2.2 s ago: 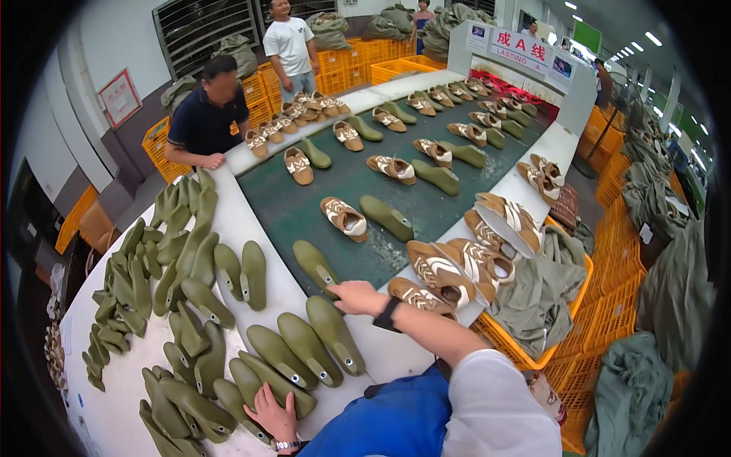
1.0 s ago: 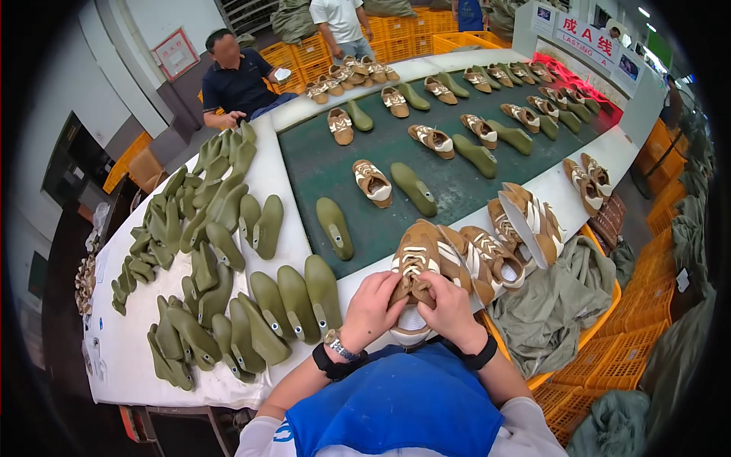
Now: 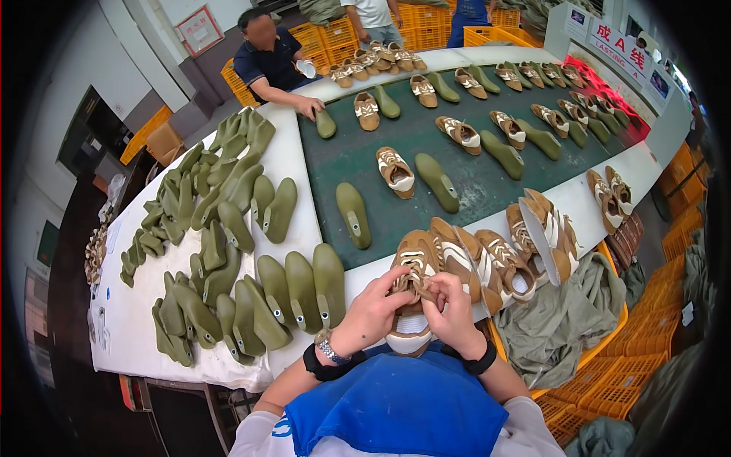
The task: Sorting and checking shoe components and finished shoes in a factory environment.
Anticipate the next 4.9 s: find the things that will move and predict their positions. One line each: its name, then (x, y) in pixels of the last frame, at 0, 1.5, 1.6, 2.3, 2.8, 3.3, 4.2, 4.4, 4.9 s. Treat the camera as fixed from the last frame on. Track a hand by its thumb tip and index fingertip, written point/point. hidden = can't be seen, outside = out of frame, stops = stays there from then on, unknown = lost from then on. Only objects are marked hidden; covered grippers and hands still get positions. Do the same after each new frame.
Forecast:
brown sneaker with white stripes: (412, 282) (389, 288) (388, 287) (389, 287) (388, 286) (389, 285) (379, 276) stops
left hand: (397, 304)/(411, 293) (335, 298)/(318, 285) stops
right hand: (426, 297)/(431, 279) (398, 332)/(407, 319) (398, 333)/(406, 319) (398, 331)/(404, 319) (398, 331)/(404, 318) (398, 331)/(404, 317) (383, 327)/(358, 289) (387, 340)/(355, 309) (398, 288)/(369, 278)

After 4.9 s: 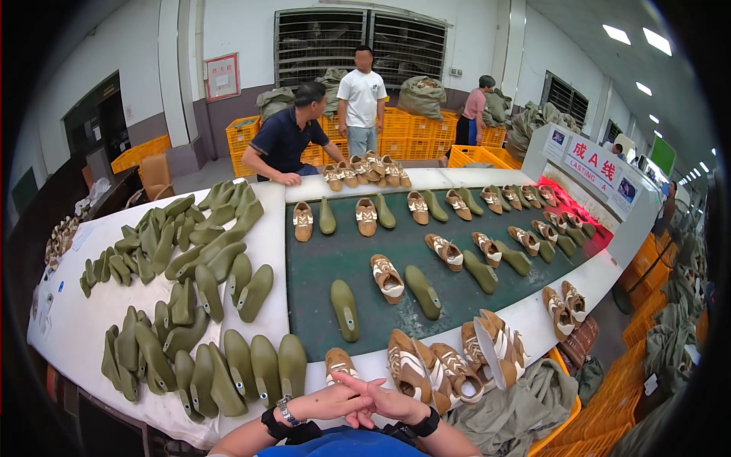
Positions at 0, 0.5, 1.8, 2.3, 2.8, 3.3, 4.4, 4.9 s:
olive green shoe last: (292, 367) (292, 367) (292, 367) (292, 367) (300, 364) (316, 298) (312, 390) (312, 390)
left hand: (370, 404)/(381, 393) (364, 390)/(363, 389) (346, 401)/(348, 393) (288, 413)/(286, 406) (256, 401)/(243, 377) (259, 407)/(247, 384) (260, 399)/(249, 378) (261, 400)/(250, 379)
right hand: (363, 385)/(335, 373) (362, 375)/(342, 361) (339, 388)/(322, 378) (275, 411)/(265, 395) (292, 401)/(295, 382) (314, 302)/(312, 303) (344, 414)/(346, 395) (354, 396)/(371, 395)

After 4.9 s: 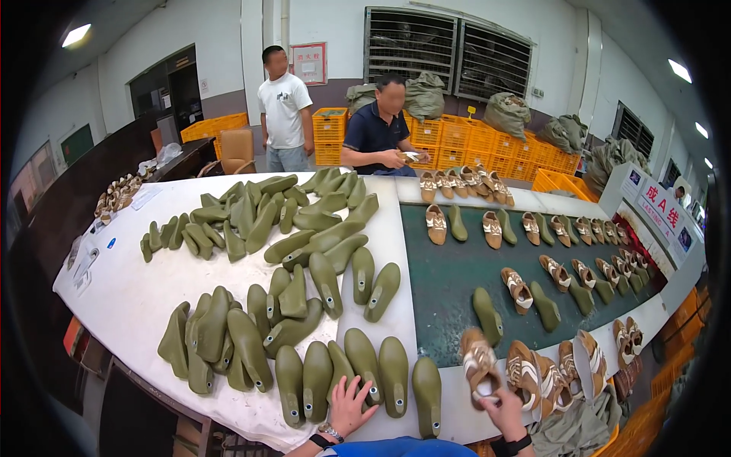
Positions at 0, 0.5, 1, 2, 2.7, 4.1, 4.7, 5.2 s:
brown sneaker with white stripes: (480, 366) (472, 363) (454, 281) (468, 279) stops
brown sneaker with white stripes: (413, 157) (413, 157) (413, 157) (397, 215) (549, 401) (557, 366) (524, 380) (524, 380)
brown sneaker with white stripes: hidden hidden hidden hidden hidden (443, 260) (443, 260) (406, 247)
left hand: (376, 406)/(370, 384) (375, 408)/(369, 386) (370, 415)/(362, 394) (368, 423)/(362, 402) (435, 398)/(435, 377) (485, 390)/(497, 376) (393, 383)/(388, 369) (397, 393)/(381, 381)
right hand: (480, 402)/(494, 401) (473, 377)/(485, 369) (455, 296)/(462, 294) (404, 255)/(409, 254) (475, 328)/(469, 328) (505, 378)/(509, 369) (505, 361)/(499, 349) (426, 270)/(421, 263)

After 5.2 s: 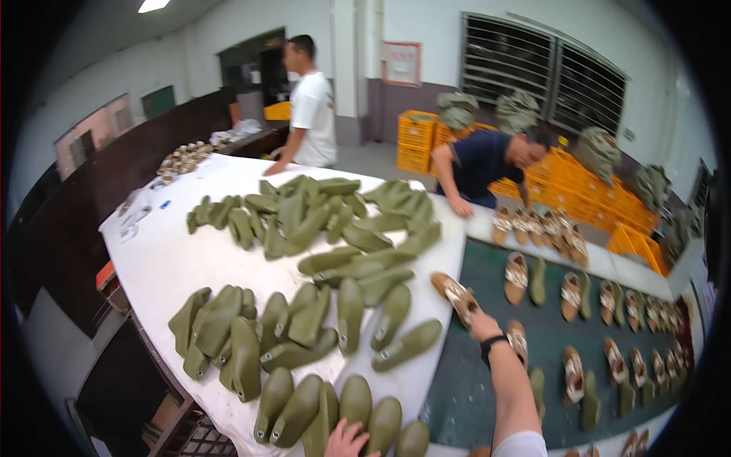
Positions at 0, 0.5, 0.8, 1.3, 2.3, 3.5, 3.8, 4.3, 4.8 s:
brown sneaker with white stripes: (456, 298) (470, 357) (457, 426) outside outside outside outside outside outside
left hand: (377, 455)/(366, 437) (375, 449)/(368, 434) (429, 456)/(413, 411) outside outside (416, 350)/(435, 302) outside outside/(460, 446) unknown
right hand: (472, 326)/(471, 315) (477, 363)/(480, 366) outside/(457, 454) outside outside outside outside outside outside

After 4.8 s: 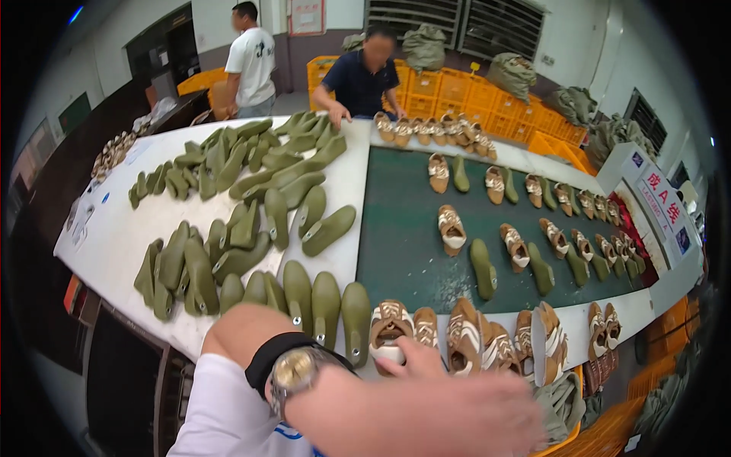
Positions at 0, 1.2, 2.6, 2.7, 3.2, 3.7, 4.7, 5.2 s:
olive green shoe last: (356, 321) (356, 321) (353, 311) (352, 315) (416, 254) (415, 266) stops
brown sneaker with white stripes: (391, 331) (385, 218) (382, 247) stops
left hand: (469, 453)/(529, 436) (355, 343)/(347, 324) (338, 329)/(341, 324) (336, 332)/(338, 327) (339, 331)/(340, 326) (342, 331)/(342, 325) (355, 338)/(353, 318) (333, 371)/(341, 348)
right hand: (382, 356)/(397, 337) (378, 253)/(381, 248) (340, 351)/(343, 323) (349, 346)/(349, 324) (415, 271)/(420, 254) (388, 295)/(389, 284) (315, 321)/(312, 317) (310, 325)/(315, 302)

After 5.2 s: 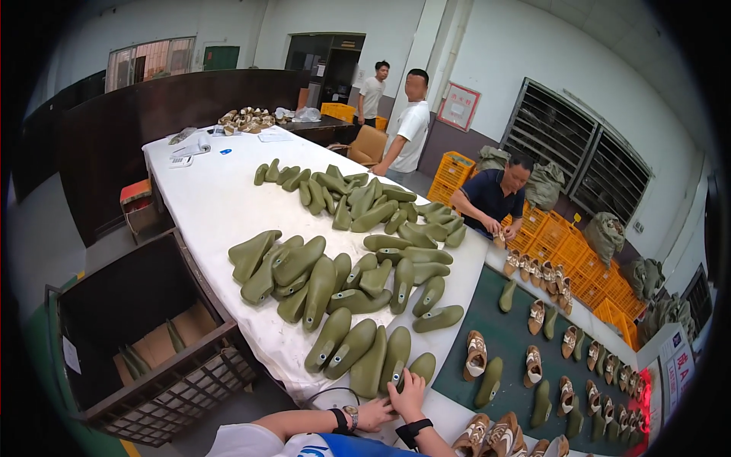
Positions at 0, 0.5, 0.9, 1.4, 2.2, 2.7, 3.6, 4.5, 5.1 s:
olive green shoe last: hidden hidden hidden hidden (364, 206) (364, 206) (364, 206) (374, 217) (378, 231)
left hand: (378, 431)/(400, 417) (377, 432)/(398, 414) (371, 427)/(387, 415) (369, 426)/(386, 417) (293, 196)/(294, 190) (291, 266)/(299, 269) (368, 235)/(357, 212) (378, 227)/(372, 230) (345, 226)/(342, 206)
right hand: (389, 387)/(405, 370) (384, 379)/(399, 360) (382, 378)/(396, 358) (382, 377)/(397, 359) (398, 381)/(416, 368) (399, 383)/(417, 371) (390, 392)/(408, 380) (393, 392)/(413, 380) (394, 388)/(415, 379)

